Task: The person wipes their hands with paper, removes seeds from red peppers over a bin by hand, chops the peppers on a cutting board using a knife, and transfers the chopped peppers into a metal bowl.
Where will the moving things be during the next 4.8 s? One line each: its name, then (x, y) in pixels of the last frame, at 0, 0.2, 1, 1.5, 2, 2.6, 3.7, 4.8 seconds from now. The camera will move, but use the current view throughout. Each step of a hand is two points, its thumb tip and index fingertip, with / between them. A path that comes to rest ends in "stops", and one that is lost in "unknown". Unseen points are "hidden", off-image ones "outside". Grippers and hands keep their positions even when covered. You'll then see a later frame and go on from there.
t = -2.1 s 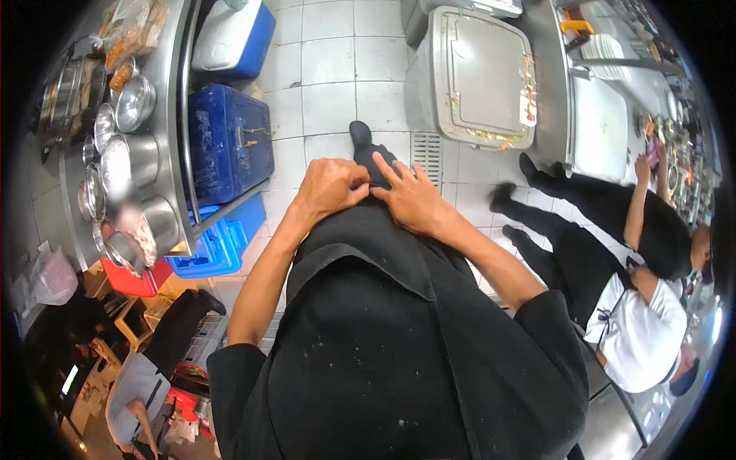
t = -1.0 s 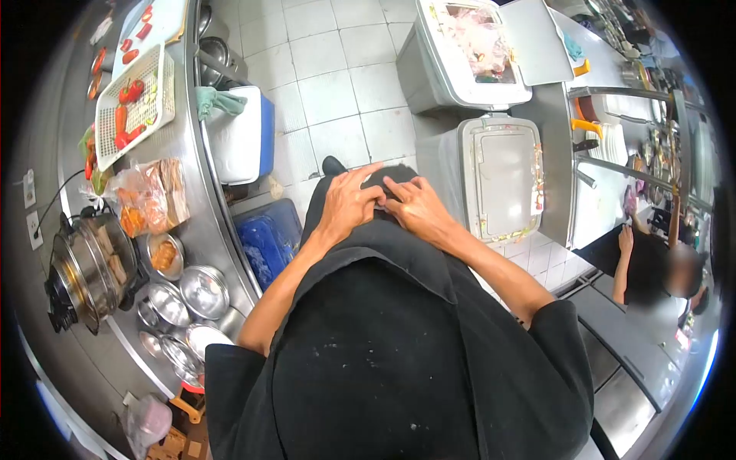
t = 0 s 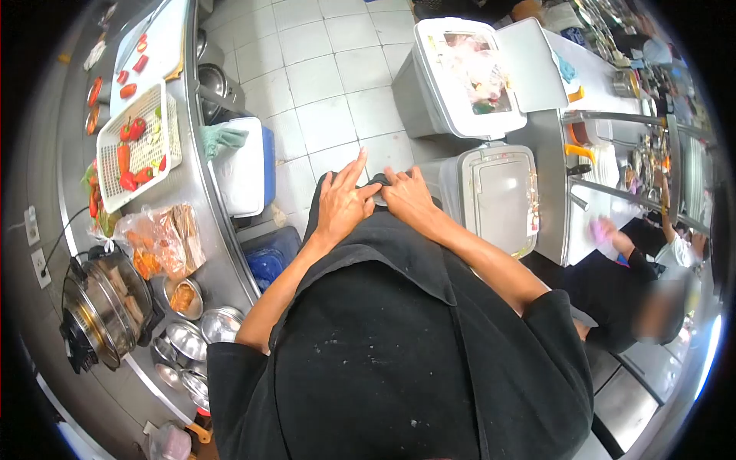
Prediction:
white paper towel: hidden (386, 194) (409, 153) (446, 95) (468, 88) (388, 110) (498, 446) (397, 365)
left hand: (370, 196)/(376, 184) (383, 201)/(383, 180) (385, 184)/(384, 170) (398, 190)/(388, 191) (405, 193)/(393, 187) (374, 90)/(369, 78) outside (307, 439)/(278, 448)
right hand: (391, 196)/(392, 193) (401, 191)/(401, 185) (449, 126)/(441, 127) (491, 92)/(464, 74) (466, 99)/(478, 95) (403, 106)/(374, 63) (647, 399)/(607, 432) (546, 301)/(517, 391)

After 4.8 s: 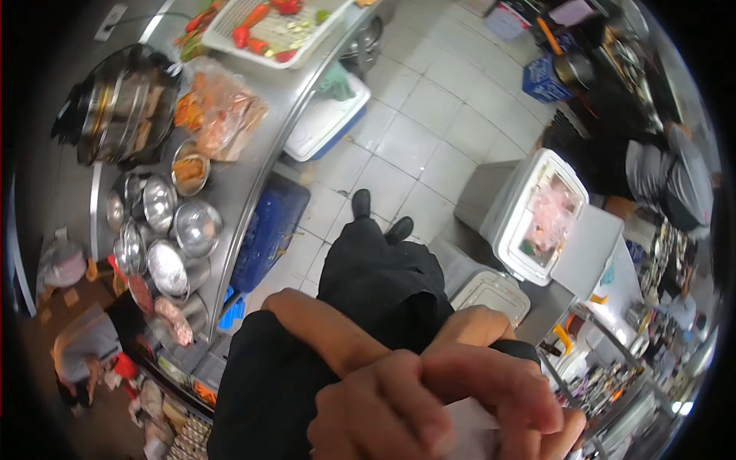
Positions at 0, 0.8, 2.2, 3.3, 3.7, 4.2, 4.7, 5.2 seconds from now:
white paper towel: (469, 429) outside (242, 182) (524, 243) hidden hidden hidden hidden
white paper towel: hidden hidden hidden hidden (488, 246) (513, 235) (588, 216) hidden
left hand: (310, 439)/(284, 439) outside (199, 221)/(201, 171) (461, 248)/(462, 244) (481, 247)/(480, 241) (509, 226)/(508, 221) (516, 122)/(516, 117) (403, 135)/(411, 132)
right hand: (552, 431)/outside (493, 451)/outside (309, 169)/(272, 121) (528, 244)/(534, 237) (508, 248)/(503, 243) (513, 242)/(515, 232) (616, 223)/(595, 199) unknown

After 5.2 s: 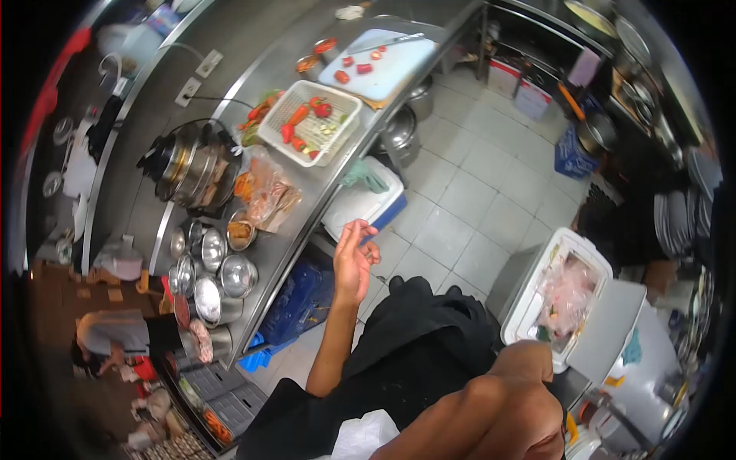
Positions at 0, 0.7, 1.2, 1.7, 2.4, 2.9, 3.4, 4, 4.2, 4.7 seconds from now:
white paper towel: (366, 437) (359, 346) (510, 452) (543, 384) (639, 355) hidden hidden hidden hidden hidden
steel cleaver: (370, 46) (370, 46) (370, 46) (370, 46) (370, 46) (370, 46) (370, 46) (370, 46) (371, 44) (408, 25)
red pepper stem end: (376, 55) (376, 55) (376, 55) (376, 55) (376, 55) (376, 55) (376, 55) (376, 55) (373, 54) (408, 110)
left hand: (353, 222)/(363, 220) (352, 210)/(354, 208) (357, 207)/(360, 204) (381, 205)/(383, 203) (426, 204)/(428, 202) (447, 210)/(444, 202) (455, 124)/(454, 128) (384, 53)/(379, 53) (379, 47)/(371, 44) (409, 103)/(405, 105)
right hand: outside (536, 416)/(475, 427) (670, 360)/(682, 366) (611, 444)/outside (671, 366)/(669, 368) (557, 312)/(568, 306) (506, 188)/(510, 187) (427, 48)/(423, 38) (404, 41)/(394, 31) (402, 49)/(391, 43)

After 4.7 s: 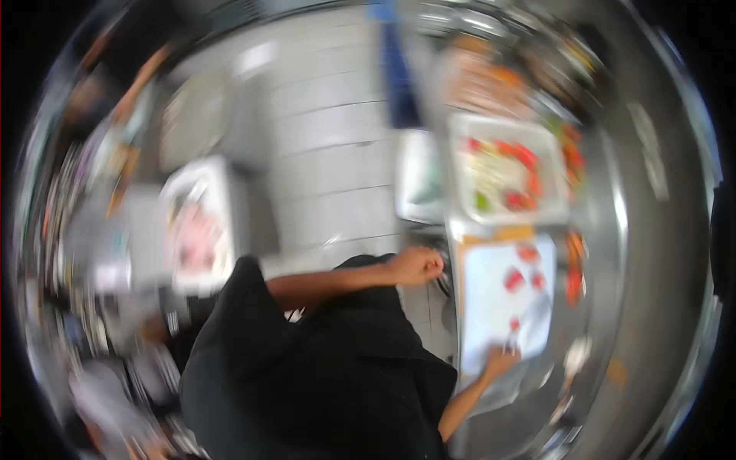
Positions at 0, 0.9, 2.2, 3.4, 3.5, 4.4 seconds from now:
steel cleaver: (512, 379) (517, 340) (512, 334) (509, 352) stops
small red pepper tip: (514, 325) (514, 325) (517, 318) (555, 293) (582, 273) hidden
red pepper: (517, 201) (517, 201) (517, 201) (517, 201) (517, 201) (548, 216)
left hand: (432, 266)/(434, 262) (495, 317)/(500, 312) (522, 314)/(523, 313) (555, 297)/(557, 293) (581, 277)/(584, 273) (548, 229)/(552, 210)
right hand: (500, 344)/(514, 342) (502, 357)/(499, 360) (490, 362)/(498, 360) (494, 368)/(495, 368) stops

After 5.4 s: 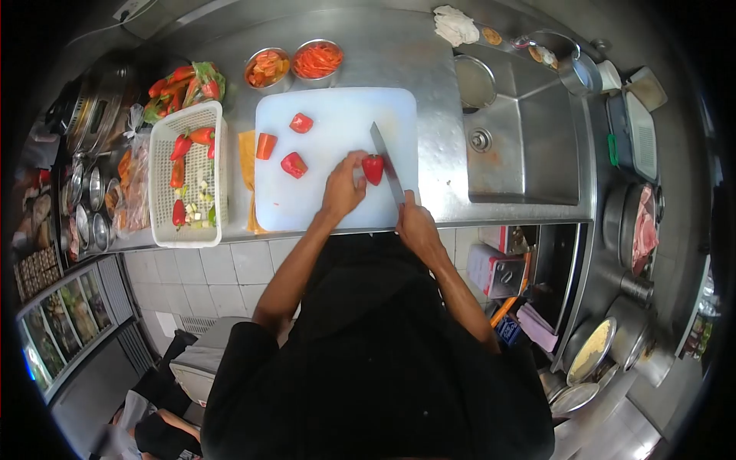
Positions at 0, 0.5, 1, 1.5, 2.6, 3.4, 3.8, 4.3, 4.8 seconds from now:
steel cleaver: (386, 163) (391, 162) (375, 169) (368, 155) (364, 174) (367, 185) (367, 175) (367, 183) (357, 167)
red pepper: (373, 169) (365, 161) (356, 167) (356, 166) (338, 163) (337, 158) (331, 151) (333, 153) (343, 156)
left hand: (367, 176)/(362, 153) (368, 162)/(363, 146) (357, 161)/(344, 158) (358, 161)/(344, 158) (342, 167)/(333, 149) (339, 164)/(343, 145) (339, 162)/(338, 137) (340, 160)/(340, 142) (345, 162)/(347, 146)
right hand: (401, 205)/(406, 199) (408, 213)/(412, 202) (392, 216)/(397, 207) (386, 201)/(390, 188) (391, 219)/(393, 209) (378, 231)/(380, 205) (367, 214)/(370, 210) (369, 221)/(370, 207) (375, 228)/(380, 205)

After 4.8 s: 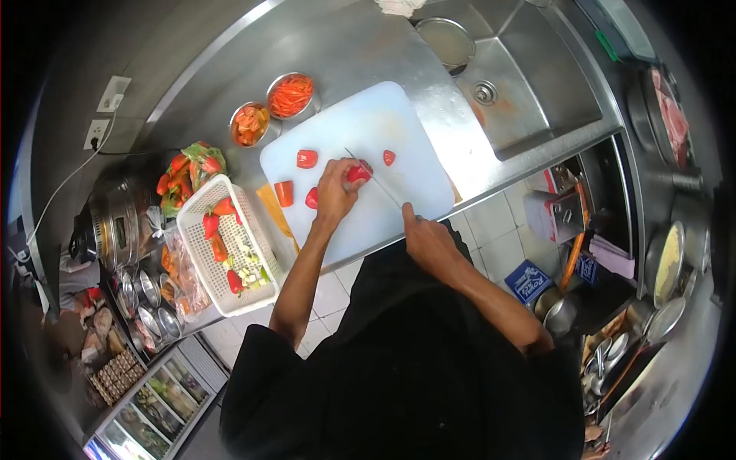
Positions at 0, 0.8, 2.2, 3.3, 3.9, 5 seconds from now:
steel cleaver: (374, 178) (355, 162) hidden (411, 118) (399, 163) (424, 147)
red pepper: (358, 172) (356, 175) (344, 183) stops
small red pepper tip: (389, 158) (389, 158) (389, 158) hidden (386, 161) (401, 143)
red pepper stem end: hidden (376, 143) (354, 410) hidden hidden hidden
left hand: (362, 178)/(356, 162) (360, 179)/(350, 162) (349, 413)/(348, 410) (386, 161)/(385, 162) (376, 162)/(376, 157) (382, 161)/(376, 152)
right hand: (416, 229)/(412, 205) (392, 194)/(392, 190) (402, 131)/(392, 108) (430, 141)/(423, 127) (438, 198)/(437, 183) (448, 180)/(439, 163)

